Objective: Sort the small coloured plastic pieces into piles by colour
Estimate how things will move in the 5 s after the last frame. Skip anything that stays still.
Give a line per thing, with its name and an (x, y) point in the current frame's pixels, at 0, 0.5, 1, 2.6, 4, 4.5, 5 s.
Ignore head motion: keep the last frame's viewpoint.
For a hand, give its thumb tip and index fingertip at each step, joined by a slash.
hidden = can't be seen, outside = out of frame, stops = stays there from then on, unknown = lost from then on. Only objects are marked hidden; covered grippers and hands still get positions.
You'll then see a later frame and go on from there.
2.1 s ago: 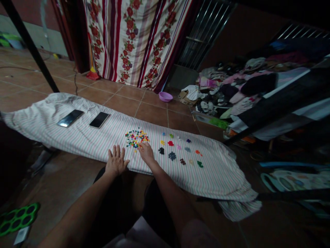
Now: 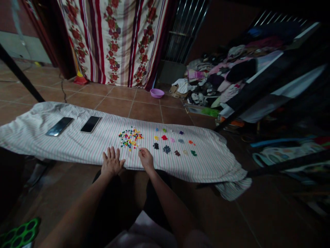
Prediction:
small green plastic piece: (140, 149) (154, 157) (187, 159) (198, 154) hidden hidden hidden
right hand: (140, 152)/(139, 150) (155, 159)/(153, 157) (187, 161)/(185, 159) (197, 159)/(196, 151) (194, 145)/(192, 142) (175, 141)/(171, 138) (143, 154)/(138, 150)

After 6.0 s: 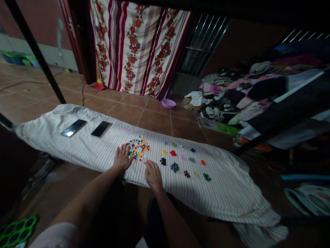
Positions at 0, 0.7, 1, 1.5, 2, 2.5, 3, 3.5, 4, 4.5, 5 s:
left hand: (133, 156)/(128, 146) (133, 144)/(134, 138) (141, 141)/(141, 136) (144, 149)/(147, 145) (138, 164)/(141, 152) (144, 156)/(146, 148) (150, 154)/(151, 148) (147, 157)/(150, 151) (145, 157)/(147, 153) (140, 160)/(145, 153) (133, 155)/(132, 147)

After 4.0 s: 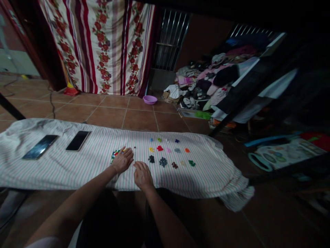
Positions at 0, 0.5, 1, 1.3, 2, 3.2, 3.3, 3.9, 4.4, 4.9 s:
small dark green plastic piece: (135, 147) (135, 147) (135, 147) (135, 147) (136, 148) (176, 156) (182, 159) (190, 159) hidden hidden
left hand: (132, 159)/(134, 155) (127, 164)/(131, 155) (119, 161)/(117, 152) (116, 160)/(115, 150) (107, 160)/(106, 155) (108, 163)/(107, 157) stops
right hand: (137, 171)/(133, 166) (137, 171)/(132, 165) (138, 170)/(133, 165) (139, 156)/(134, 154) (137, 149)/(134, 148) (177, 158)/(175, 156) (181, 161)/(180, 159) (191, 158)/(191, 157) (192, 153)/(190, 152) (189, 152)/(188, 152)

